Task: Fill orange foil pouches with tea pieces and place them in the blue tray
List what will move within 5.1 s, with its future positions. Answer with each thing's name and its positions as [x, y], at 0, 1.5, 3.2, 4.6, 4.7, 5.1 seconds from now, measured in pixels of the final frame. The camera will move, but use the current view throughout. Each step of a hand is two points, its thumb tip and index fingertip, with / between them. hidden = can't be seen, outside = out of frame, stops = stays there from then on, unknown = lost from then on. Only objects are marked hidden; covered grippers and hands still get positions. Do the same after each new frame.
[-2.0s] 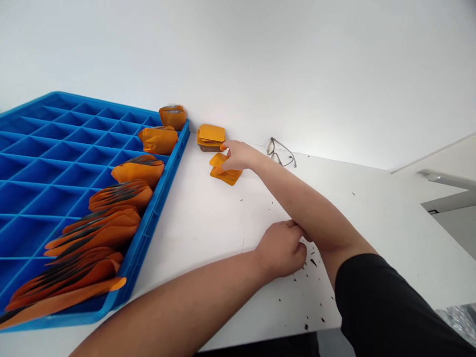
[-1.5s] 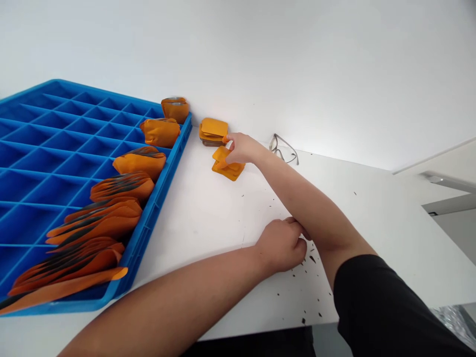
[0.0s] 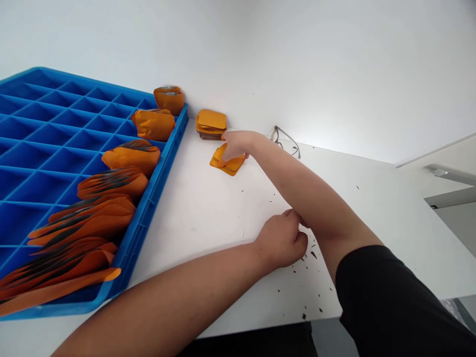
orange foil pouch: [222, 154] [213, 177] hidden [304, 185] [307, 188] [320, 201]
left hand: [297, 235]/[304, 227] [299, 240]/[306, 241] [299, 238]/[313, 230] [304, 198]/[290, 213] [307, 202]/[294, 214] [314, 212]/[304, 215]
right hand: [223, 167]/[223, 146] [213, 195]/[207, 163] unknown

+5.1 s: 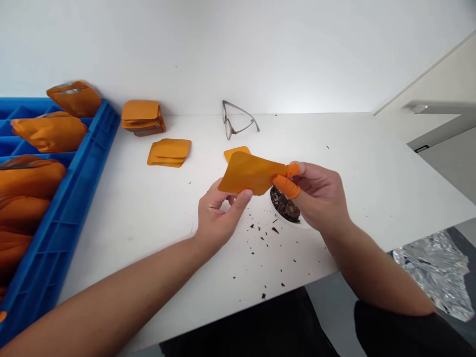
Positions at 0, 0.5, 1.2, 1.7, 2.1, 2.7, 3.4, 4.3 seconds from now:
orange foil pouch: [251, 175] [241, 175] [246, 209] [289, 216] [269, 240] [264, 244] [258, 249] [244, 237]
left hand: [249, 189]/[247, 194] [243, 187]/[241, 192] [262, 212]/[258, 214] [269, 224]/[245, 185] [285, 271]/[270, 204] [291, 272]/[278, 202] [288, 300]/[280, 205] [269, 247]/[260, 215]
right hand: [275, 185]/[277, 179] [275, 186]/[274, 168] [270, 206]/[270, 204] [278, 212]/[297, 212] [277, 242]/[293, 238] [268, 231]/[274, 230] [264, 236]/[270, 235] [276, 298]/[262, 230]

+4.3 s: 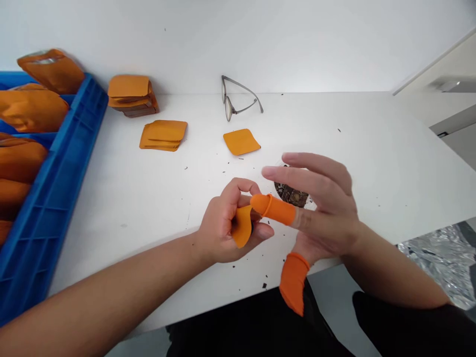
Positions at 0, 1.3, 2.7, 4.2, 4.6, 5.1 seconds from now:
orange foil pouch: [242, 225] [243, 189] [249, 196] [259, 216] stops
left hand: [271, 237]/[261, 201] [237, 204]/[255, 176] [263, 214]/[263, 179] [274, 238]/[276, 191] [278, 240]/[280, 198] [279, 232]/[279, 199]
right hand: [278, 294]/[264, 217] [281, 181]/[248, 186] [272, 190]/[251, 199] [279, 197]/[272, 210] [276, 205]/[272, 213] [275, 200]/[281, 217]

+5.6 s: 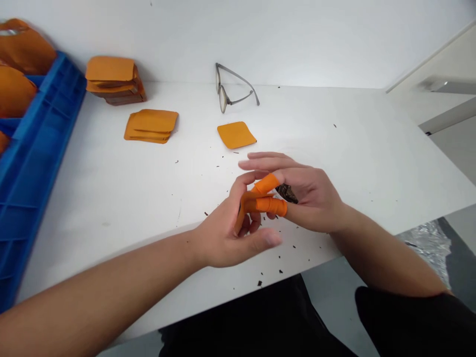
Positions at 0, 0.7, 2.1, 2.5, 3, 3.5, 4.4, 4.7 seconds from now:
orange foil pouch: [245, 210] [268, 216] [249, 236] [243, 219] [247, 216] [248, 218] [252, 211] [237, 174]
left hand: [278, 243]/[273, 183] [288, 259]/[284, 193] [295, 293]/[268, 229] [295, 264]/[266, 232] [292, 251]/[263, 224] [284, 253]/[267, 215] [284, 225]/[263, 198] [248, 182]/[235, 161]
right hand: [260, 207]/[250, 198] [267, 213]/[280, 208] [261, 217]/[255, 212] [266, 222]/[247, 212] [273, 213]/[261, 216] [274, 209]/[274, 210] [378, 187]/[316, 171] [428, 142]/[328, 148]

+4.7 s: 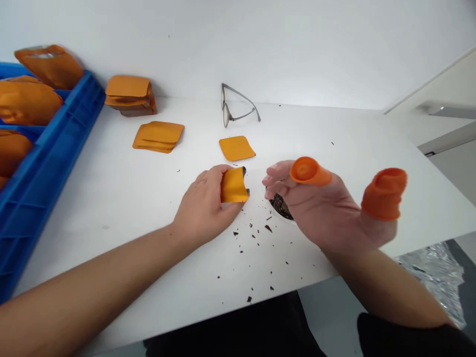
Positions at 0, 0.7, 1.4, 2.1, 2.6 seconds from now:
orange foil pouch: [234, 185] [233, 206] stops
left hand: [244, 194]/[233, 174] [288, 205]/[309, 191] [300, 216]/[329, 201] [306, 233]/[329, 216] [284, 209]/[307, 194]
right hand: [398, 173]/[306, 174] [390, 200]/[288, 209] [375, 182]/[243, 217] [386, 209]/[255, 241] [382, 208]/[237, 232]

